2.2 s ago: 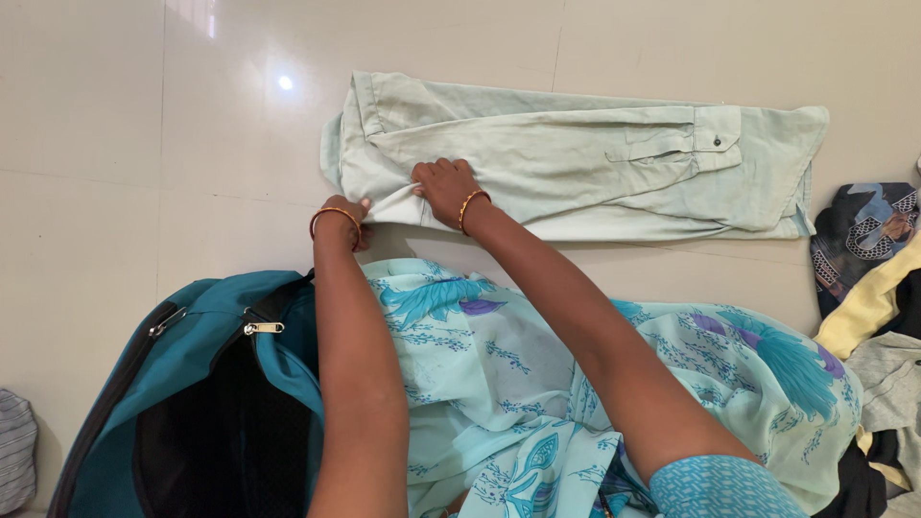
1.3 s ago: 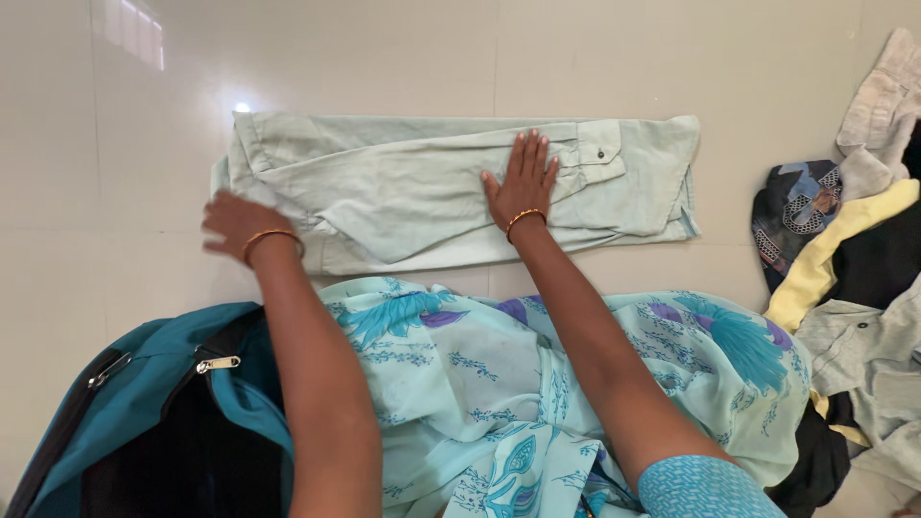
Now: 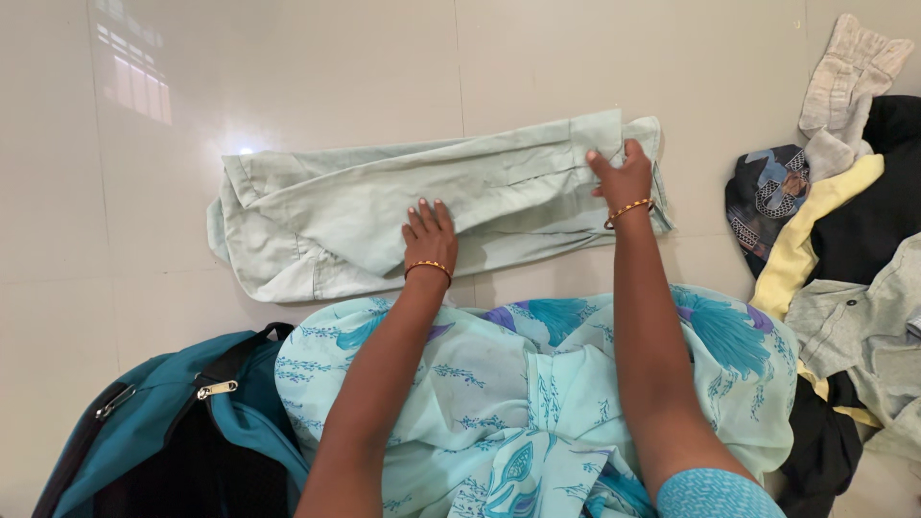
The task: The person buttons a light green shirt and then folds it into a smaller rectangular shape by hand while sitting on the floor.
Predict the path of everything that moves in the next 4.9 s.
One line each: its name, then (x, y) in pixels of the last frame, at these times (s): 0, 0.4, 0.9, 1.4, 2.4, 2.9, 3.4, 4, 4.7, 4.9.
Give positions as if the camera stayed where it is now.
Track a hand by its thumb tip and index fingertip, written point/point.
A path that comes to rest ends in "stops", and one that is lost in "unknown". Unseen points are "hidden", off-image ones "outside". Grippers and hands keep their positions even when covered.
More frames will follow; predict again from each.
light green shirt: (442, 206) (443, 206) (444, 202) (440, 202) (418, 197) (394, 198) (392, 200) (392, 216) stops
left hand: (440, 233)/(433, 200) (422, 243)/(415, 203) (418, 246)/(419, 196) (408, 251)/(418, 196) (390, 247)/(405, 195) (357, 246)/(377, 196) (413, 240)/(404, 194) (529, 275)/(500, 207) stops
right hand: (587, 154)/(604, 151) (583, 163)/(599, 160) (592, 163)/(609, 162) (528, 180)/(570, 138) (626, 173)/(659, 161) (580, 202)/(616, 197) (576, 202)/(612, 195) (577, 249)/(605, 245) (577, 230)/(583, 224) (578, 231)/(581, 222)

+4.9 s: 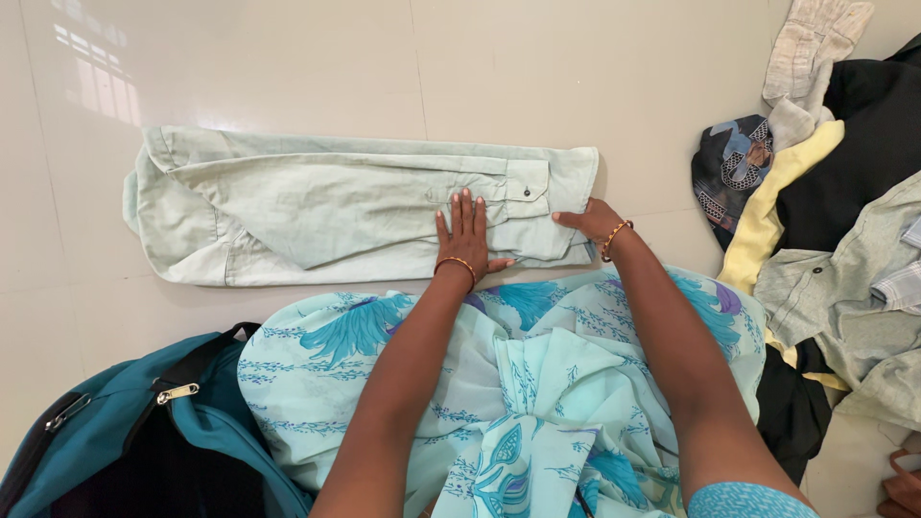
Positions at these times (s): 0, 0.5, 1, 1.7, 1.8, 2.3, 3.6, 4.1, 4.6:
light green shirt: (364, 209) (367, 209) (371, 212) (383, 208) (379, 208) (336, 204) stops
left hand: (514, 263)/(476, 198) (512, 267)/(482, 199) (518, 266)/(485, 201) (528, 259)/(499, 202) (523, 256)/(497, 202) (435, 191)/(440, 187) (505, 242)/(474, 191) stops
right hand: (554, 218)/(558, 209) (557, 223)/(560, 210) (562, 215)/(559, 203) (574, 213)/(567, 194) (569, 212)/(564, 188) (474, 230)/(493, 199) (480, 164)/(477, 151) (478, 156)/(483, 159) (483, 135)/(485, 135)

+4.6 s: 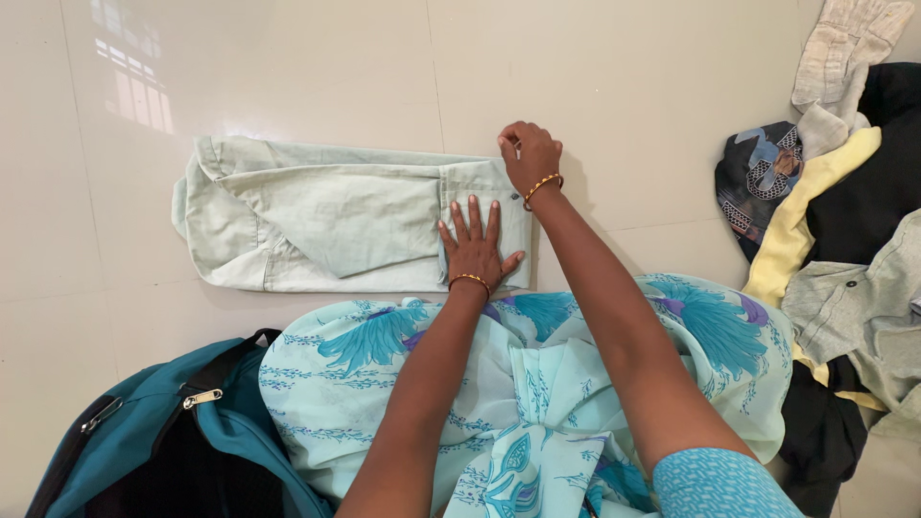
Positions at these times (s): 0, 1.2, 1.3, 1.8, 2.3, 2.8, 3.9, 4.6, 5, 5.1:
light green shirt: (354, 219) (352, 218) (352, 219) (350, 218) (352, 216) (358, 215) (407, 210) stops
left hand: (522, 252)/(494, 202) (482, 224)/(452, 189) (491, 223)/(463, 190) (486, 228)/(467, 192) (492, 226)/(467, 190) (507, 261)/(472, 223) (517, 224)/(509, 203) (506, 255)/(491, 244) (498, 278)/(512, 259) (493, 275)/(503, 258)
right hand: (500, 144)/(502, 144) (487, 224)/(475, 187) (500, 210)/(493, 173) (482, 217)/(490, 174) (546, 179)/(562, 163) (508, 235)/(527, 226) (566, 218)/(565, 212) (550, 223)/(576, 207) stops

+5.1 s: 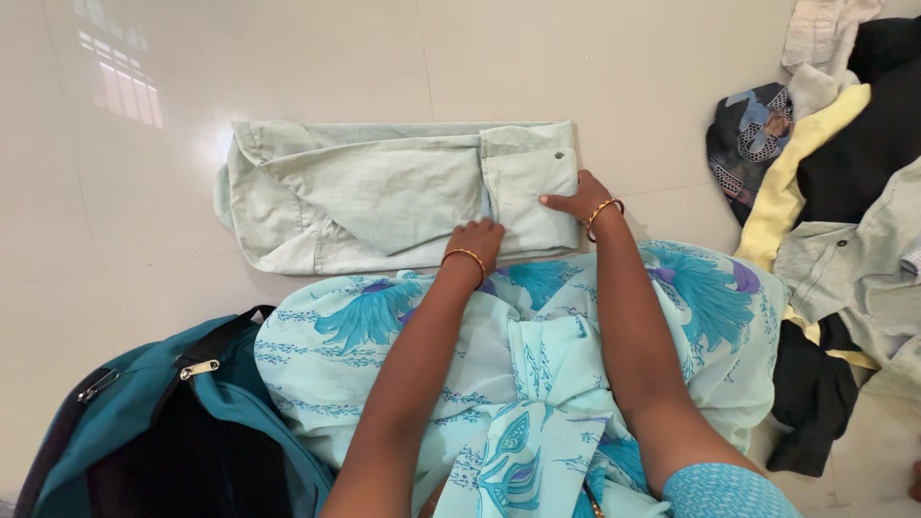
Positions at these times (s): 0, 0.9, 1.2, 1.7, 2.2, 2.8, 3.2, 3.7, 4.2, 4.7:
light green shirt: (400, 196) (399, 191) (375, 191) (356, 194) (354, 197) (359, 194) (358, 196) (358, 204) (366, 198) (366, 200)
left hand: (488, 254)/(497, 237) (524, 215)/(506, 188) (450, 172)/(473, 173) (432, 200)/(407, 197) (463, 209)/(435, 172) (471, 215)/(446, 175) (471, 217)/(446, 177) (475, 220)/(447, 181) (420, 230)/(400, 219) (440, 221)/(420, 216)
right hand: (541, 203)/(573, 185) (542, 201)/(569, 184) (502, 210)/(518, 176) (507, 209)/(513, 194) (483, 212)/(484, 169) (472, 234)/(471, 187) (472, 238)/(471, 190) (478, 239)/(469, 193) (481, 237)/(475, 193) (487, 230)/(498, 195)

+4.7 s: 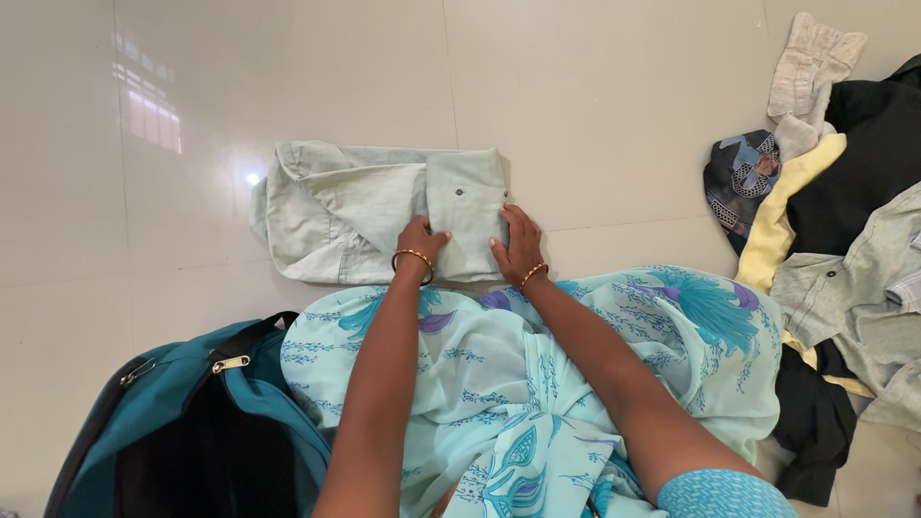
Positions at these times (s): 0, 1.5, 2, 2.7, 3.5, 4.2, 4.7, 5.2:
light green shirt: (383, 213) (401, 213) (413, 214) stops
left hand: (449, 235)/(430, 231) (477, 245)/(474, 201) (482, 270)/(471, 243) (478, 242)/(452, 219) (491, 271)/(478, 253) stops
right hand: (493, 242)/(504, 210) (506, 246)/(532, 224) (472, 221)/(465, 183) (481, 207)/(486, 170) (476, 207)/(467, 171) (467, 180)/(465, 151) (470, 225)/(470, 186) (476, 208)/(491, 166)

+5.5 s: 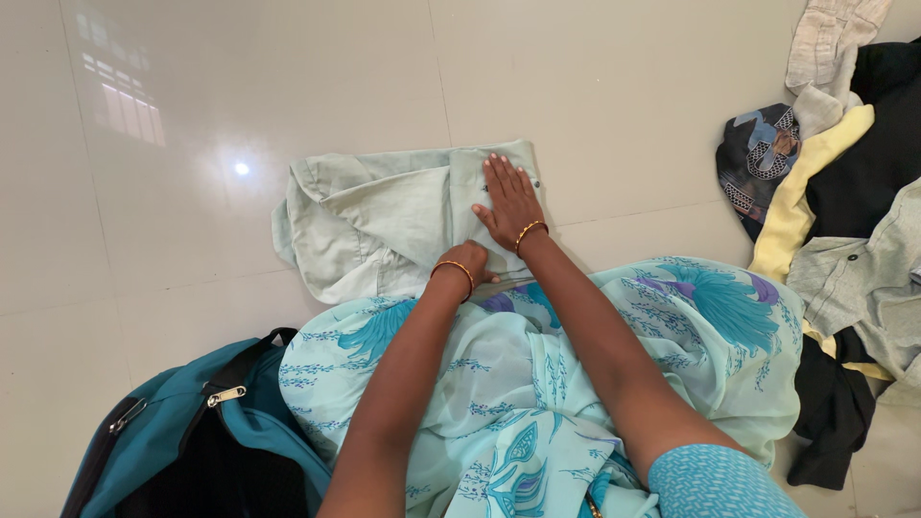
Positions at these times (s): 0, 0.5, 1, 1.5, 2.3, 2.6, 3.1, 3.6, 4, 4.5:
left hand: (497, 282)/(477, 264) (497, 280)/(480, 263) (456, 238)/(450, 224) (468, 255)/(452, 229) (472, 259)/(451, 230) (472, 259)/(450, 228) (472, 257)/(450, 227) (465, 253)/(450, 227) (465, 255)/(449, 228) (469, 262)/(450, 232)
right hand: (475, 205)/(489, 161) (490, 196)/(494, 154) (460, 238)/(474, 193) (469, 247)/(484, 200) (488, 233)/(518, 192) (510, 218)/(543, 185) (509, 219)/(548, 186) (464, 250)/(474, 204) (461, 260)/(467, 214) (500, 261)/(509, 213)

